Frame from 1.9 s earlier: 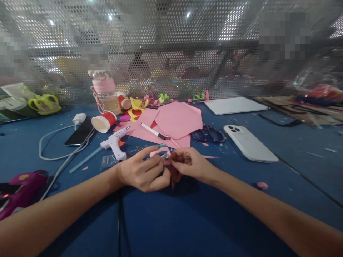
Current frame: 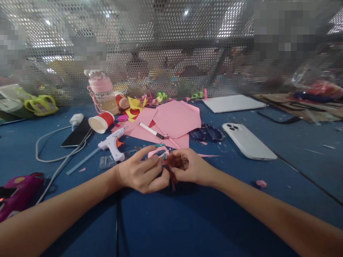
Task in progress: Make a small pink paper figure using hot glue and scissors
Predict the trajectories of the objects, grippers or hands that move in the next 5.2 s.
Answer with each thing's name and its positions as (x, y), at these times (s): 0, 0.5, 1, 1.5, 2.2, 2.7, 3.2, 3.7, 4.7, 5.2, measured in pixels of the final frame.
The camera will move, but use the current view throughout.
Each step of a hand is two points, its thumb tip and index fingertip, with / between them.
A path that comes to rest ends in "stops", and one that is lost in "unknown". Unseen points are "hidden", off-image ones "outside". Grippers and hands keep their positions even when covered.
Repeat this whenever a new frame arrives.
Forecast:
white hot glue gun: (111, 143) (111, 143) (111, 143) (111, 144) (185, 131) (194, 146) (200, 150) stops
curled pink paper strip: (159, 150) (156, 145) (146, 154) (141, 138) (135, 116) (150, 143) (155, 148) stops
left hand: (165, 172)/(163, 172) (162, 167)/(159, 168) (143, 130)/(143, 130) (70, 97)/(82, 101) (129, 117)/(130, 118) (146, 147)/(151, 148) (150, 153)/(144, 163) stops
right hand: (169, 174)/(166, 167) (169, 151)/(173, 155) (166, 150)/(166, 142) (109, 161)/(115, 143) (171, 141)/(171, 148) (191, 148)/(186, 163) (193, 151)/(193, 170) (193, 153)/(195, 173) (194, 156)/(198, 173) (193, 154)/(199, 172)

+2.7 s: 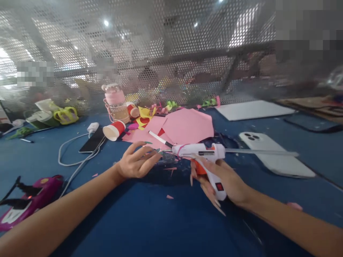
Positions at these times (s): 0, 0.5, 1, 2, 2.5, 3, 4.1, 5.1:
white hot glue gun: (206, 157) (214, 162) (213, 162) (213, 163) (213, 161) (212, 162) (213, 162) (139, 159)
curled pink paper strip: (159, 151) (164, 156) (164, 159) (163, 158) (163, 159) (163, 158) (163, 157) (107, 96)
left hand: (156, 155)/(160, 156) (159, 162)/(152, 171) (161, 163)/(153, 171) (159, 162)/(154, 168) (160, 162)/(154, 169) (156, 161)/(154, 168) (158, 159)/(154, 167) (111, 105)/(102, 96)
right hand: (202, 159)/(197, 174) (205, 163)/(206, 183) (204, 164)/(208, 186) (206, 168)/(211, 187) (204, 165)/(212, 186) (205, 166)/(216, 190) (205, 166)/(215, 190) (139, 171)/(144, 158)

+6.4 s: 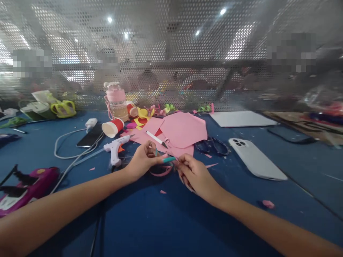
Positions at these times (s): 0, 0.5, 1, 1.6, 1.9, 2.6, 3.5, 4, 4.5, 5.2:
thin pink paper stick: (174, 157) (172, 159) (170, 160) (170, 160) (170, 160) (170, 161) (169, 162) (170, 162) stops
left hand: (169, 158)/(154, 152) (170, 158)/(153, 151) (168, 154)/(152, 149) (167, 153)/(155, 149) (168, 152)/(159, 148) (168, 153)/(161, 149) (168, 154)/(162, 145) (167, 158)/(163, 137) stops
right hand: (174, 161)/(178, 170) (171, 167)/(175, 169) (169, 168)/(176, 171) (169, 170)/(176, 172) (168, 171)/(176, 173) (168, 170)/(177, 172) (168, 168)/(176, 172) stops

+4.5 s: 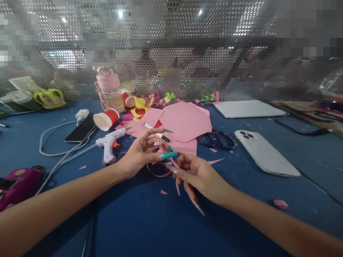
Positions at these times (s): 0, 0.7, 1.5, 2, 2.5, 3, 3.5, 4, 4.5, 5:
white hot glue gun: (109, 142) (109, 142) (109, 142) (105, 142) (144, 127) (150, 125) (127, 134) (113, 148) (109, 138) (109, 138)
curled pink paper strip: (160, 172) (161, 171) (155, 155) (109, 95) (16, 39) (56, 52) (64, 62) (125, 112) (161, 155) (169, 159)
thin pink paper stick: (174, 163) (174, 161) (175, 152) (116, 99) (36, 17) (74, 47) (73, 50) (141, 106) (177, 167) (179, 173)
left hand: (166, 156)/(165, 132) (167, 155)/(165, 132) (158, 134)/(154, 122) (113, 82)/(96, 55) unknown
right hand: (170, 168)/(178, 169) (172, 168)/(179, 169) (192, 146)/(177, 157) (95, 162)/(110, 145) (140, 138)/(143, 138) (145, 135)/(149, 139) (132, 145)/(130, 131) (113, 144)/(115, 140) (174, 153)/(169, 161) (169, 176)/(175, 177)

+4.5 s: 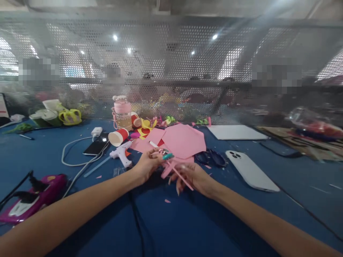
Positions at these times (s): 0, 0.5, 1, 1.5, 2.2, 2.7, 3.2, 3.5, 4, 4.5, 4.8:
curled pink paper strip: (168, 167) (174, 170) (174, 171) (171, 174) (171, 176) (170, 173) (165, 174) (169, 173) (167, 173) stops
thin pink paper stick: (181, 177) (182, 181) (181, 183) (179, 183) (178, 182) (177, 176) (176, 170) (176, 171) (177, 172) (175, 170) (174, 169)
left hand: (170, 158)/(162, 151) (173, 162)/(167, 154) (172, 164)/(169, 153) (172, 164)/(170, 152) (173, 166)/(168, 158) (173, 163)/(167, 156) (173, 160)/(170, 159) (175, 163)/(171, 164) (175, 164)/(167, 164) (175, 165)/(171, 165) (175, 162)/(172, 164)
right hand: (179, 165)/(174, 173) (175, 183)/(180, 186) (176, 185)/(178, 187) (174, 191)/(179, 190) (173, 185)/(171, 192) (171, 189)/(176, 190) (175, 177)/(173, 189) (176, 178)/(172, 193) (174, 180)/(179, 183) (175, 178)/(175, 182) (174, 179)/(178, 187)

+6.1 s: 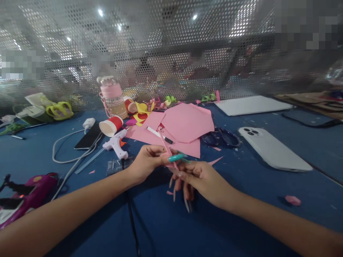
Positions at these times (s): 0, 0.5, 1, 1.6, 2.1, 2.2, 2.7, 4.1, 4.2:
curled pink paper strip: (171, 163) (173, 165) (175, 167) (175, 162) (176, 173) (175, 175) (176, 174) (184, 163) (180, 162)
left hand: (177, 158)/(176, 155) (179, 162)/(175, 157) (179, 165)/(173, 159) (179, 166)/(174, 160) (179, 167)/(173, 161) (180, 168)/(174, 162) (180, 170)/(176, 163) (179, 162)/(181, 151) (177, 158)/(179, 148)
right hand: (172, 170)/(173, 178) (170, 174)/(169, 180) (169, 177)/(171, 178) (170, 175)/(172, 178) (170, 183)/(173, 181) (170, 179)/(174, 186) (170, 185)/(173, 182) (170, 178)/(174, 185) (171, 178)/(175, 186)

